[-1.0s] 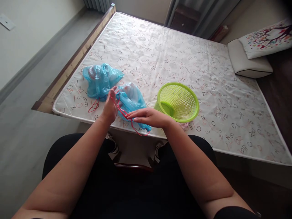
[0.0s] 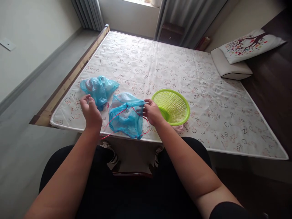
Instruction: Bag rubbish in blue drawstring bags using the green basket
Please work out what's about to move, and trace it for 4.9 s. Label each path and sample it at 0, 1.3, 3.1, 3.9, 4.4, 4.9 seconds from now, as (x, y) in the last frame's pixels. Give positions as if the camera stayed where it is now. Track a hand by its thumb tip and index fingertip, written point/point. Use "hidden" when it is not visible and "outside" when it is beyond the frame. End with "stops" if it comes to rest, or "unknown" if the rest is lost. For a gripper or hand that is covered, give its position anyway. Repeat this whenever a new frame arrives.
blue drawstring bag: (126, 115) (134, 122) (110, 126) (125, 126) (134, 126) (134, 126)
left hand: (99, 99)/(99, 94) (136, 123)/(138, 125) (104, 104)/(107, 96) (112, 106)/(109, 95) (102, 113)/(93, 103) (95, 97)/(93, 97)

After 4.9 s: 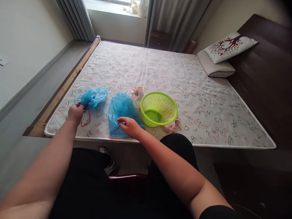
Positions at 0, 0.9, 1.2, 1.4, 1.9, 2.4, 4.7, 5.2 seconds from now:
blue drawstring bag: (93, 98) (116, 116) (114, 119) (112, 120) (115, 119) (121, 111) hidden hidden
left hand: (87, 104)/(85, 105) (116, 113)/(111, 114) (110, 106)/(107, 107) (98, 101)/(98, 106) (109, 106)/(110, 110) (114, 114)/(108, 107) unknown
right hand: (119, 124)/(115, 123) (123, 117)/(123, 114) (126, 114)/(127, 114) (131, 114)/(131, 113) (130, 119)/(128, 118) (130, 110)/(132, 106) unknown

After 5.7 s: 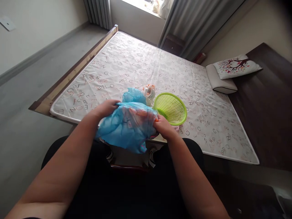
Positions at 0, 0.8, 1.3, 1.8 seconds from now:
blue drawstring bag: (127, 127) (119, 125) (117, 121) (116, 98)
orange and grey plastic rubbish bundle: (145, 118) (126, 83) (107, 86) (107, 86)
left hand: (120, 109)/(122, 109) (113, 119)/(115, 119) (113, 112)/(117, 107) (111, 104)/(108, 94)
right hand: (146, 118)/(146, 116) (128, 79)/(130, 83) (116, 106)/(117, 104) (129, 96)/(132, 91)

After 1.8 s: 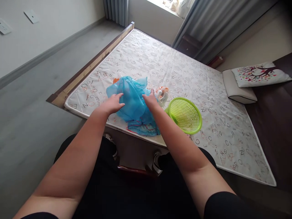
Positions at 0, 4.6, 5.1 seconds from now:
blue drawstring bag: (129, 98) (145, 100) (145, 100)
left hand: (124, 104)/(121, 93) (174, 124)/(167, 121) (158, 128)/(158, 121)

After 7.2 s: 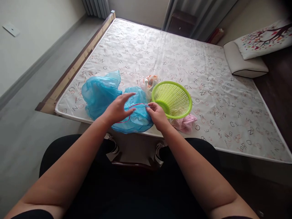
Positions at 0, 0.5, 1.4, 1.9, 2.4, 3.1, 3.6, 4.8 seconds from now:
blue drawstring bag: (135, 113) (131, 109) (130, 110) (131, 112) (130, 115) (129, 116) (126, 115) (140, 109)
left hand: (131, 109)/(133, 95) (114, 101)/(114, 98) (116, 99)/(116, 97) (116, 98)/(114, 97) unknown
right hand: (146, 107)/(147, 107) (144, 117)/(145, 114) (144, 110)/(146, 109) (146, 107)/(147, 107) (145, 114)/(147, 115) (139, 113)/(143, 110) (143, 107)/(140, 106) (162, 102)/(159, 99)

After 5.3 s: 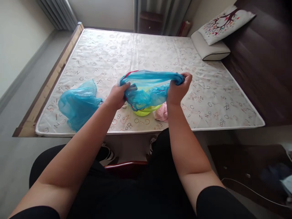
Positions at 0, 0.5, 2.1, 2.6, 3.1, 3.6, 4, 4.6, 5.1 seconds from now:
blue drawstring bag: (148, 89) (147, 96) (143, 100) (138, 106) (119, 114) (123, 117) (129, 117) stops
green plastic basket: (146, 109) (146, 109) (146, 109) (133, 108) (123, 106) (128, 109) stops
left hand: (133, 83)/(131, 81) (136, 93)/(133, 90) (128, 102)/(123, 102) (121, 119)/(118, 119) (102, 120)/(100, 118) (97, 111)/(105, 109) (107, 115)/(114, 114) (109, 121)/(108, 111) (114, 110)/(112, 110)
right hand: (177, 78)/(175, 71) (160, 92)/(160, 87) (161, 98)/(162, 96) unknown

